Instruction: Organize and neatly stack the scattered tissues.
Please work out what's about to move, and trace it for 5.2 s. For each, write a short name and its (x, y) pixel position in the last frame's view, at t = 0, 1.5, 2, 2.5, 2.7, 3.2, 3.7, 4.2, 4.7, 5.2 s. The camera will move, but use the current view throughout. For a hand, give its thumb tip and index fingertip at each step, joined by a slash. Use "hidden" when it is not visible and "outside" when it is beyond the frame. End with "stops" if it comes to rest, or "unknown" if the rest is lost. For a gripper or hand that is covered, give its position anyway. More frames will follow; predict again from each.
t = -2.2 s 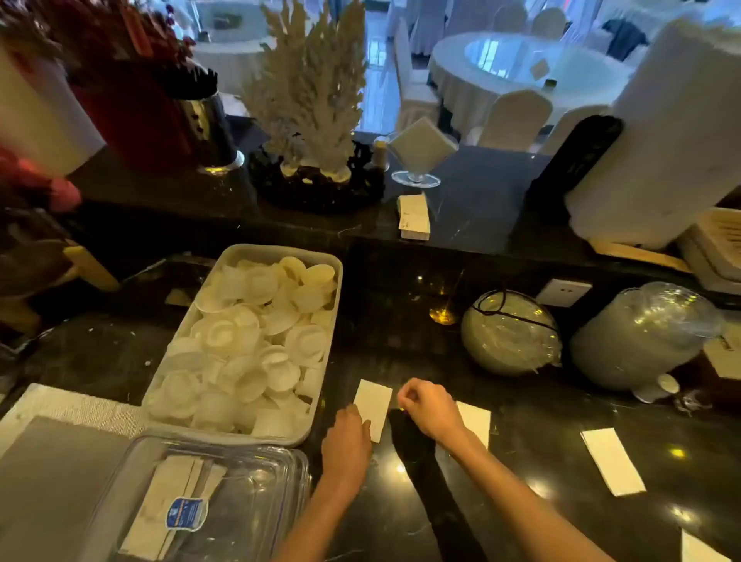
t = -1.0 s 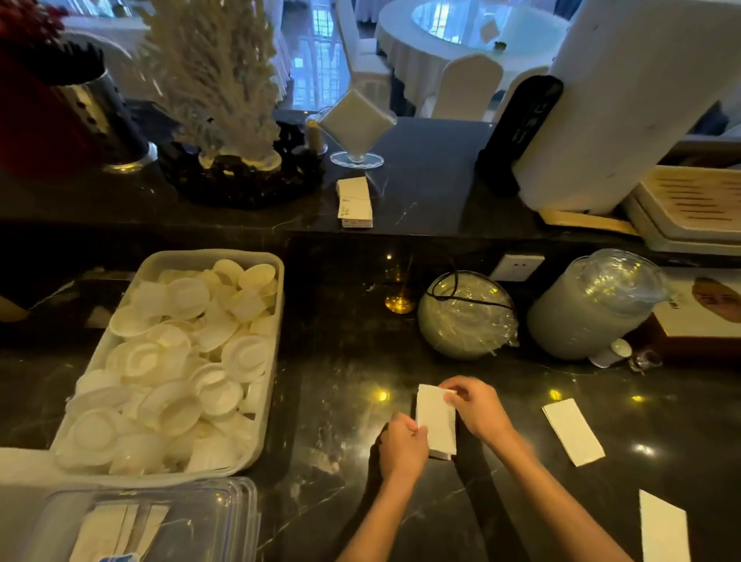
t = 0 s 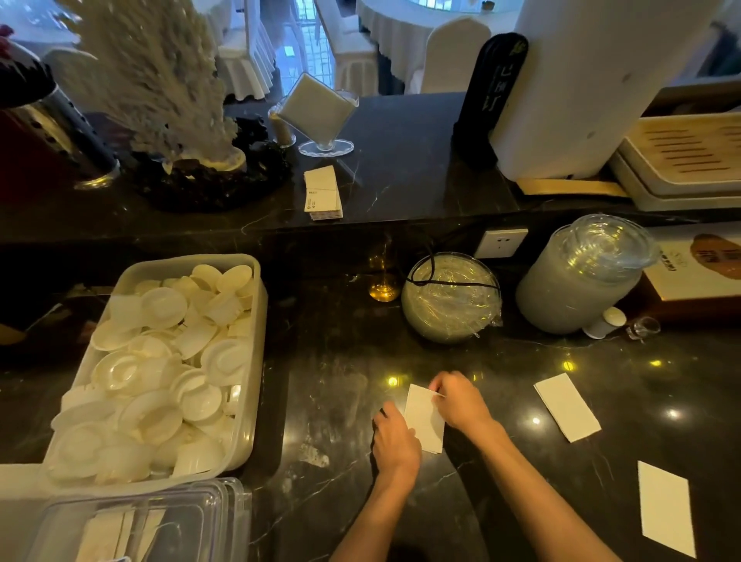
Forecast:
folded white tissue: (425, 418) (603, 431) (717, 521) (672, 511) (680, 523) outside outside outside outside outside
left hand: (413, 430)/(396, 409) (593, 419)/(590, 405) (690, 527)/(687, 508) (676, 538)/(638, 508) (682, 553)/(646, 516) outside outside outside outside outside
right hand: (439, 395)/(432, 392) (605, 456)/(616, 437) (732, 517)/(732, 506) (681, 493)/(658, 459) (692, 508)/(668, 477) outside outside outside outside outside

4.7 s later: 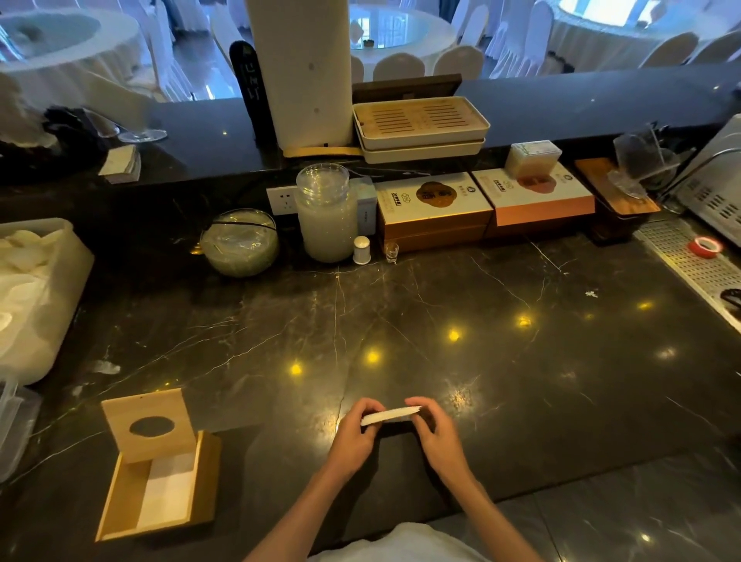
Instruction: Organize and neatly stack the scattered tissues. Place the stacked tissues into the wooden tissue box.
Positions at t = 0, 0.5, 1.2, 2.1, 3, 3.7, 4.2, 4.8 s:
folded white tissue: (391, 415) (374, 420) (214, 440) (164, 500) (151, 506) (169, 490) (149, 500) (149, 500)
wooden tissue box with hinged lid: (157, 475) (157, 475) (192, 468) (211, 460) (206, 457) (200, 462) (198, 469) (173, 466)
left hand: (379, 421)/(386, 412) (354, 417)/(355, 408) (88, 468)/(95, 450) (109, 502)/(122, 445) (107, 504)/(121, 442) (104, 507)/(119, 443) (111, 501)/(123, 448) (97, 530)/(100, 463)
right hand: (414, 417)/(407, 402) (390, 409)/(389, 392) (206, 451)/(210, 432) (161, 485)/(166, 482) (141, 498)/(160, 472) (110, 551)/(153, 508) (141, 485)/(144, 478) (168, 461)/(162, 465)

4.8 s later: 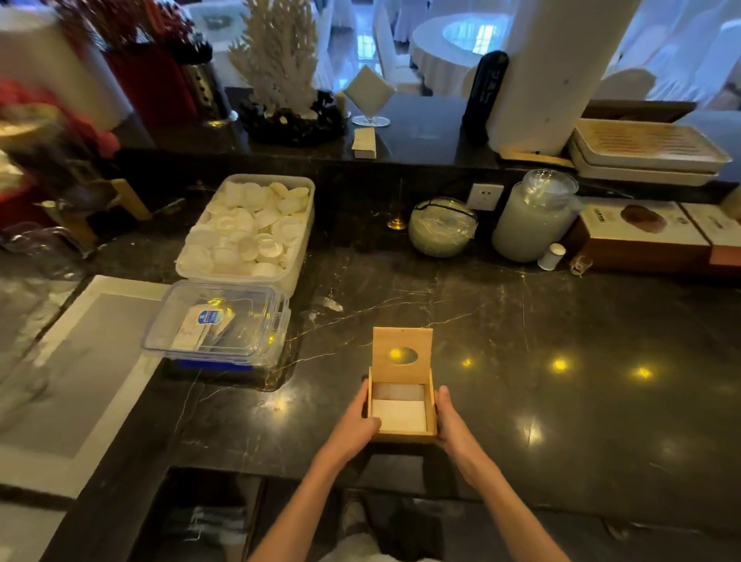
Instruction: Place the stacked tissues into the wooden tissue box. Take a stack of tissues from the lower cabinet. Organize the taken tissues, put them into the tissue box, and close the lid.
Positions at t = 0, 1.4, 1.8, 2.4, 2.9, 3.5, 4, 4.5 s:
thick stack of white tissues: hidden (231, 454) (230, 463) (228, 475) outside outside (503, 479) (529, 435)
left hand: (384, 422)/(381, 374) (222, 503)/(225, 494) unknown
right hand: (440, 388)/(416, 391) (257, 503)/(264, 500) unknown

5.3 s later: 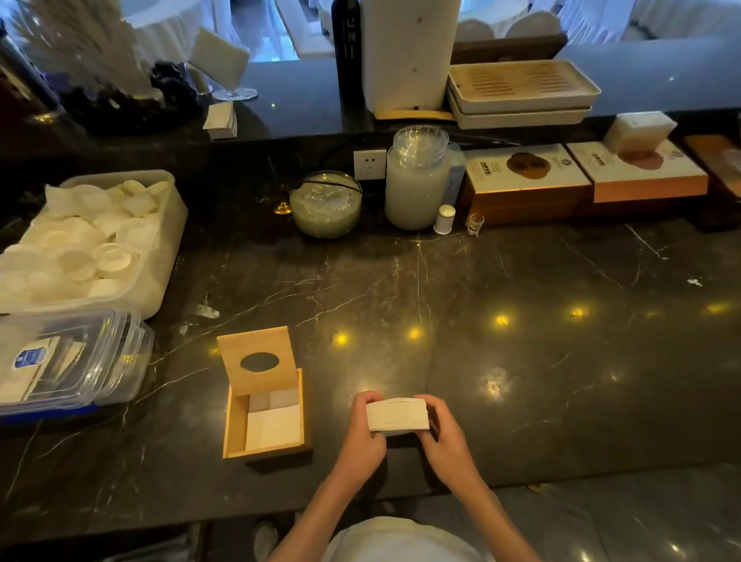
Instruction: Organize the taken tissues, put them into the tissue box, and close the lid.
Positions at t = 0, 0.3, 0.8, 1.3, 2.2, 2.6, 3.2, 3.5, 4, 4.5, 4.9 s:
thick stack of white tissues: (397, 416) (397, 412) (394, 415) (388, 402) (247, 410) (253, 399) (241, 430) (251, 428) (247, 432) (248, 434) (242, 435)
left hand: (385, 434)/(382, 398) (384, 439)/(376, 390) (382, 427)/(380, 399) (384, 403)/(378, 385) (213, 382)/(226, 383) (229, 436)/(230, 393) (229, 442)/(230, 393) (230, 441)/(230, 393) (231, 441)/(230, 392) (228, 442)/(231, 393) (227, 445)/(229, 393)
right hand: (415, 428)/(413, 401) (412, 433)/(420, 387) (412, 422)/(413, 392) (410, 392)/(399, 382) (272, 408)/(271, 386) (277, 409)/(276, 390) (259, 409)/(258, 409) (264, 408)/(269, 410) (256, 415)/(261, 415) (258, 421)/(264, 411) (245, 428)/(248, 417)

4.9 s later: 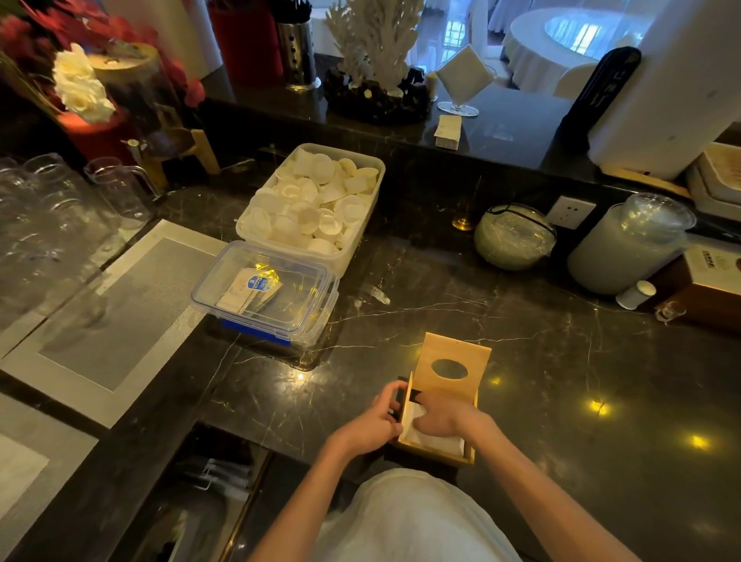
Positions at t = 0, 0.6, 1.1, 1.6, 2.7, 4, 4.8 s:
wooden tissue box with hinged lid: (441, 408) (441, 409) (441, 410) (441, 410) (444, 405) (426, 416) (438, 416)
thick stack of white tissues: (430, 432) (442, 429) (438, 427) (437, 426) (439, 426) (427, 414) (440, 417)
left hand: (402, 432)/(410, 384) (422, 417)/(430, 392) (409, 435)/(408, 412) (409, 438)/(410, 412) (429, 333)/(432, 331) (419, 411)/(428, 398) (438, 413)/(439, 410)
right hand: (419, 423)/(414, 411) (462, 428)/(459, 405) (443, 442)/(454, 418) (446, 446)/(453, 420) (496, 351)/(488, 339) (433, 427)/(434, 422) (447, 431)/(447, 427)

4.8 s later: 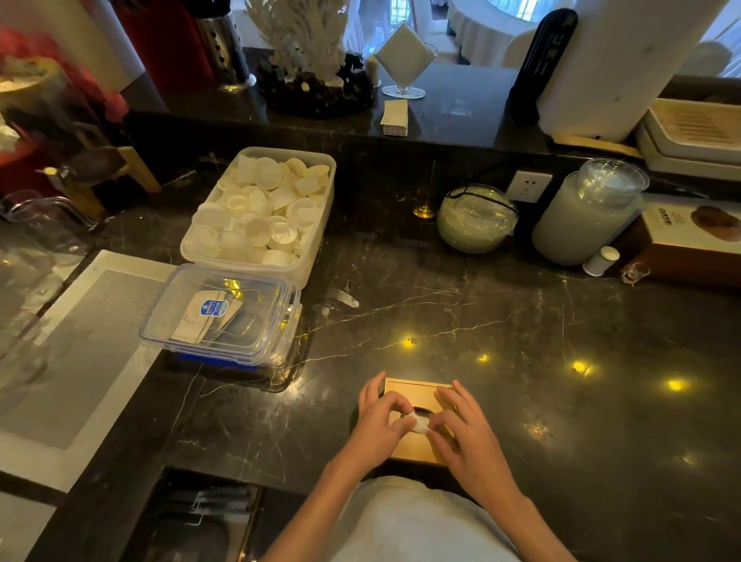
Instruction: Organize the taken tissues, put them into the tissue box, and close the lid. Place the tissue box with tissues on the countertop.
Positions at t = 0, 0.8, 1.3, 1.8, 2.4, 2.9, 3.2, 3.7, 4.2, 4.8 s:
wooden tissue box with hinged lid: (417, 422) (419, 423) (420, 423) (420, 424) (420, 423) (419, 423) (419, 423) (419, 421) (410, 342) (403, 228)
thick stack of white tissues: (419, 423) (419, 416) (420, 414) (419, 413) (418, 412) (418, 412) (418, 412) (419, 410) (410, 331) (403, 216)
left hand: (417, 419)/(416, 416) (412, 409)/(412, 416) (415, 403)/(412, 415) (408, 399)/(408, 414) (410, 397)/(411, 410) (410, 395)/(411, 408) (412, 398)/(411, 409) (385, 401)/(386, 382) (385, 326)/(386, 314) (386, 210)/(392, 210)
right hand: (428, 436)/(428, 432) (427, 413)/(423, 420) (429, 401)/(424, 418) (430, 402)/(428, 419) (430, 398)/(425, 414) (428, 400)/(423, 407) (427, 401)/(423, 409) (460, 402)/(437, 396) (439, 332)/(434, 317) (420, 211)/(414, 213)

